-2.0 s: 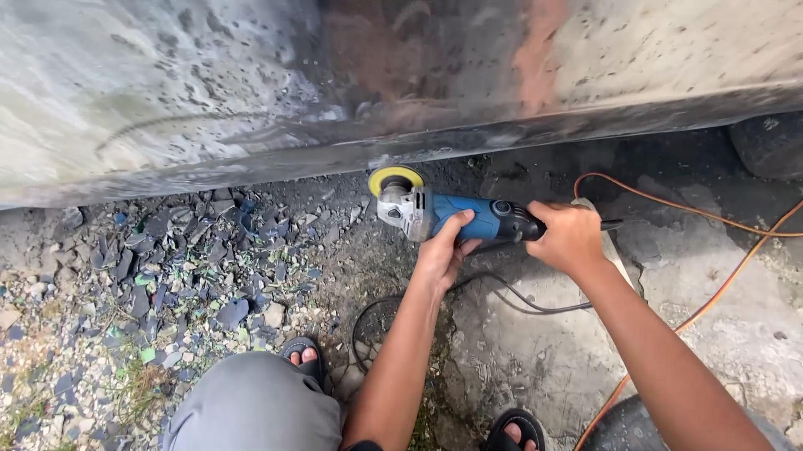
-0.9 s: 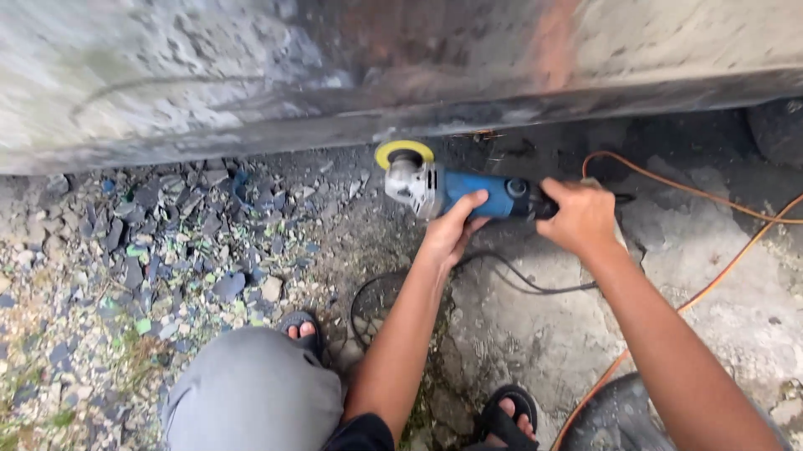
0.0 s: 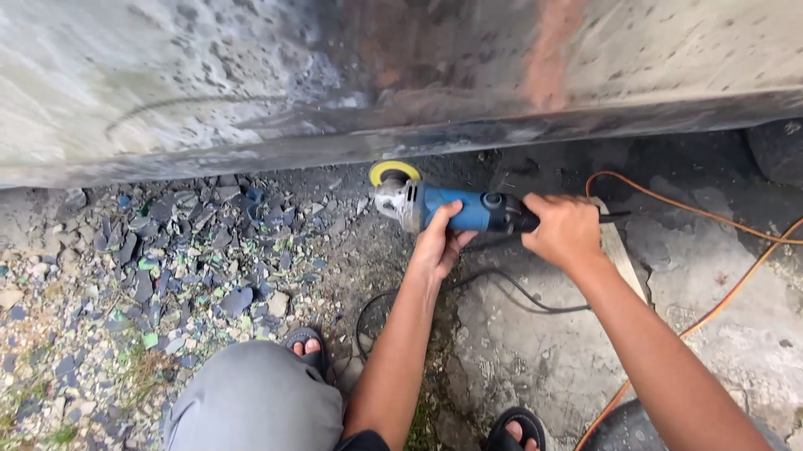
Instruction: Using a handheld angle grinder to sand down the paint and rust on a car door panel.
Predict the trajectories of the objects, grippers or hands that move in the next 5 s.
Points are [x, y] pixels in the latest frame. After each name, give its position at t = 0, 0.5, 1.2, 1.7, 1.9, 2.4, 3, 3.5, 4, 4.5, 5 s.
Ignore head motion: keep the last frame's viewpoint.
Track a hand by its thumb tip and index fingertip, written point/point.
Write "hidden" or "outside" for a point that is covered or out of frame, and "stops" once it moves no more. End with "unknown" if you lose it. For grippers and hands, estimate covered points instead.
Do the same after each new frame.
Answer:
blue angle grinder with yellow disc: [449, 207] [444, 207] [455, 208] [494, 202] [480, 207] [493, 205] [486, 205] [477, 204] [488, 205] [478, 209] [474, 212]
left hand: [458, 203]/[456, 206] [453, 202]/[451, 206] [485, 206]/[462, 199] [541, 205]/[498, 187] [520, 201]/[485, 200] [544, 205]/[498, 199] [531, 201]/[490, 194] [521, 202]/[482, 193] [533, 204]/[491, 194] [524, 205]/[487, 202] [514, 208]/[478, 208]
right hand: [524, 222]/[530, 211] [516, 225]/[521, 213] [529, 224]/[532, 210] [573, 223]/[567, 204] [569, 218]/[563, 216] [568, 220]/[563, 207] [564, 219]/[560, 211] [554, 221]/[553, 211] [563, 229]/[559, 212] [559, 233]/[558, 225] [551, 235]/[547, 226]

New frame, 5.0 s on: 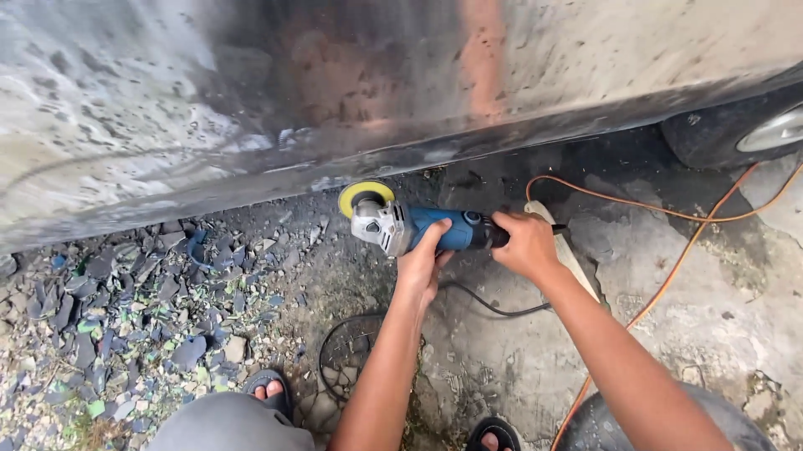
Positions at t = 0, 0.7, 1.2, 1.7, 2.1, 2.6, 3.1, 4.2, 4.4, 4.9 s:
blue angle grinder with yellow disc: [423, 227] [441, 222] [438, 224] [454, 221] [451, 222] [451, 219] [460, 215] [451, 220] [435, 220] [431, 220]
left hand: [455, 220]/[427, 222] [478, 218]/[439, 218] [472, 216]/[443, 224] [493, 219]/[450, 217] [492, 218]/[449, 218] [495, 216]/[447, 212] [502, 215]/[455, 213] [492, 221]/[450, 212] [475, 217]/[440, 214] [469, 217]/[431, 211]
right hand: [501, 240]/[496, 233] [512, 240]/[512, 233] [513, 244]/[512, 244] [516, 240]/[514, 222] [519, 243]/[515, 234] [518, 240]/[514, 225] [524, 240]/[514, 227] [517, 235]/[507, 224] [510, 240]/[508, 234] [504, 238]/[500, 225]

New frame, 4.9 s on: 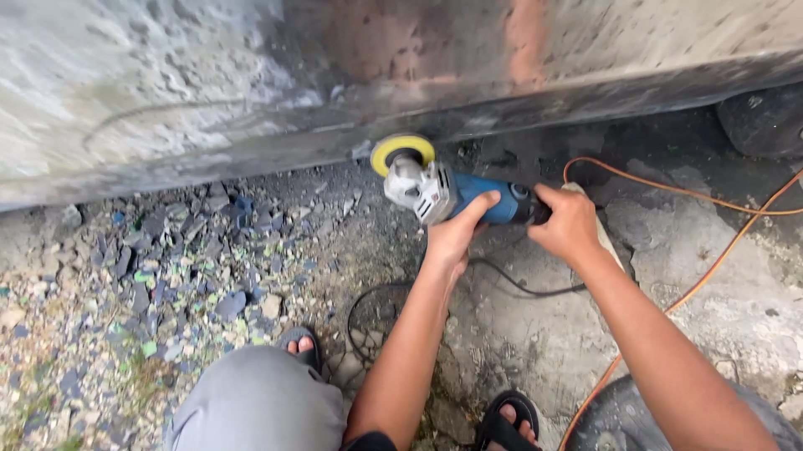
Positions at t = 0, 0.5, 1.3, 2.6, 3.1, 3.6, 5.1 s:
blue angle grinder with yellow disc: [464, 197] [452, 197] [429, 198] [428, 199] [389, 207] [325, 243] [330, 217]
left hand: [504, 191]/[465, 187] [487, 190]/[453, 193] [456, 187]/[433, 194] [453, 193]/[427, 190] [406, 200]/[399, 209] [356, 234]/[336, 244] [259, 270]/[252, 240]
right hand: [537, 219]/[534, 205] [523, 221]/[522, 194] [513, 218]/[505, 198] [507, 221]/[504, 198] [467, 233]/[462, 200] [350, 281]/[353, 233] [341, 195]/[341, 196]

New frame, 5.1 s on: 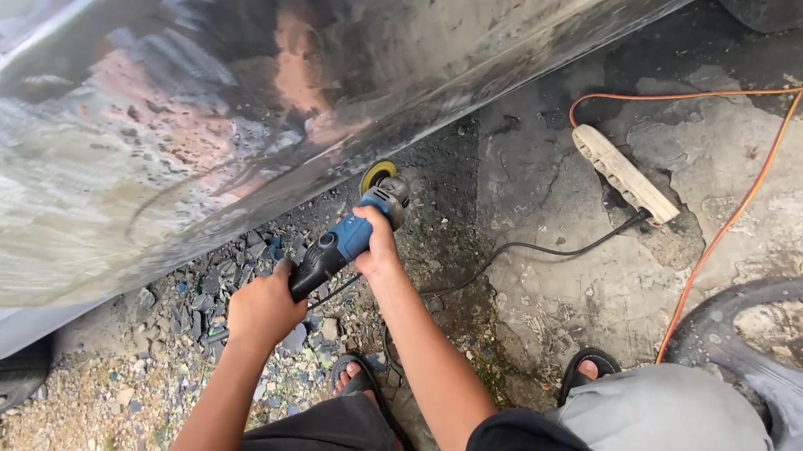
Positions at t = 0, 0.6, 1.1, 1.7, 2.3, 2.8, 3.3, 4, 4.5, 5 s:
blue angle grinder with yellow disc: [351, 234] [347, 237] [350, 235] [335, 235] [330, 237] [331, 243] [334, 238] [340, 236] [342, 235] [347, 237]
left hand: [304, 300]/[291, 275] [298, 306]/[288, 279] [299, 302]/[289, 273] [279, 297]/[276, 265] [268, 298]/[266, 265] [271, 301]/[270, 269] [277, 297]/[274, 263] [294, 294]/[289, 265] [295, 297]/[288, 271] [312, 300]/[302, 276]
right hand: [354, 212]/[356, 213] [348, 211]/[348, 214] [350, 207]/[351, 209] [332, 204]/[344, 215] [322, 209]/[338, 220] [325, 214]/[339, 224] [325, 211]/[342, 221] [335, 207]/[352, 216] [332, 206]/[352, 221] [337, 205]/[365, 219]

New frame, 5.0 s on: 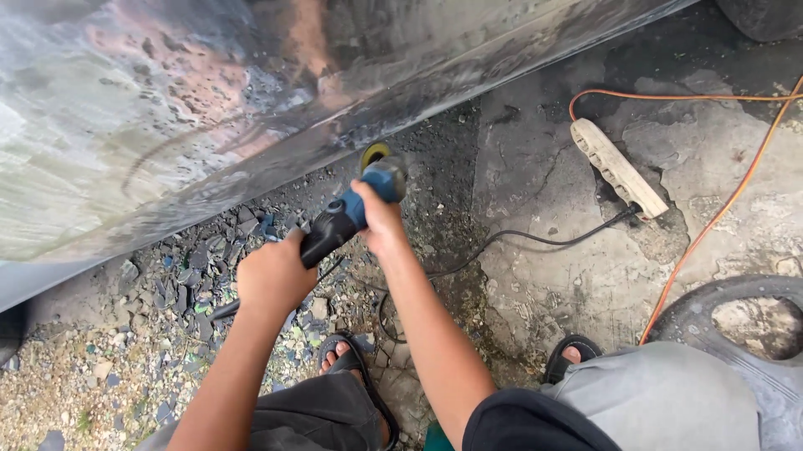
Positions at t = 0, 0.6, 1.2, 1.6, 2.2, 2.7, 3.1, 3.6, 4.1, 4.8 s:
blue angle grinder with yellow disc: [351, 209] [349, 210] [335, 213] [341, 213] [355, 204] [328, 217] [328, 211] [315, 216] [338, 205] [307, 225]
left hand: [312, 269]/[303, 246] [304, 271]/[294, 244] [295, 273]/[282, 243] [299, 272]/[289, 244] [302, 260]/[301, 232] [272, 276]/[269, 248] [264, 260]/[262, 242] [256, 267]/[254, 245] [272, 249]/[277, 230] [243, 276]/[243, 258]
right hand: [344, 174]/[369, 193] [346, 177]/[365, 194] [334, 183]/[350, 199] [338, 184]/[356, 199] [355, 174]/[371, 190] [327, 188]/[338, 204] [330, 184]/[338, 202] [316, 189]/[322, 208] [342, 180]/[345, 199] [308, 198]/[313, 218]

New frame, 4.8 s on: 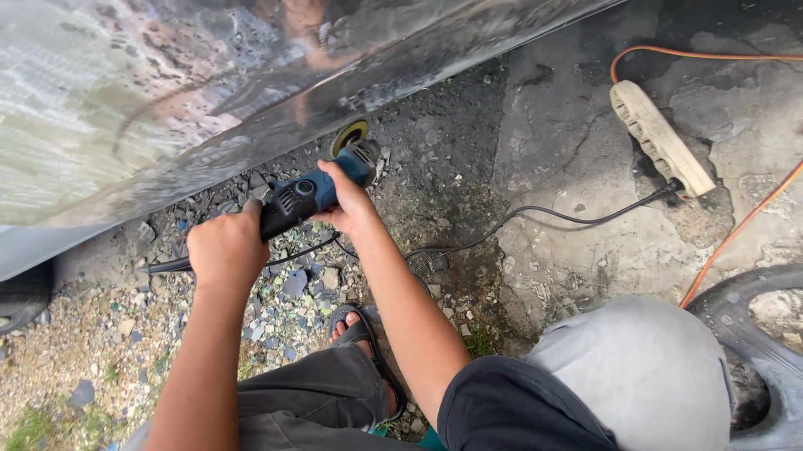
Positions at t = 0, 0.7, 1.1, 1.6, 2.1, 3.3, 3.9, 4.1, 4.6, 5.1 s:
blue angle grinder with yellow disc: [319, 187] [340, 177] [295, 202] [337, 180] [305, 197] [314, 193] [312, 191] [326, 184] [315, 188] [307, 193]
left hand: [254, 238]/[254, 220] [271, 225]/[274, 202] [230, 260]/[231, 242] [274, 227]/[275, 212] [241, 254]/[242, 238] [253, 248]/[250, 233] [252, 244]/[252, 230] [261, 235]/[262, 222] [253, 247]/[253, 231] [252, 251]/[245, 234]
right hand: [319, 158]/[325, 179] [343, 148]/[349, 168] [290, 176]/[301, 194] [338, 151]/[347, 172] [304, 169]/[315, 185] [312, 166]/[323, 183] [310, 163]/[319, 183] [326, 152]/[333, 172] [314, 159]/[327, 178] [303, 164]/[316, 180]

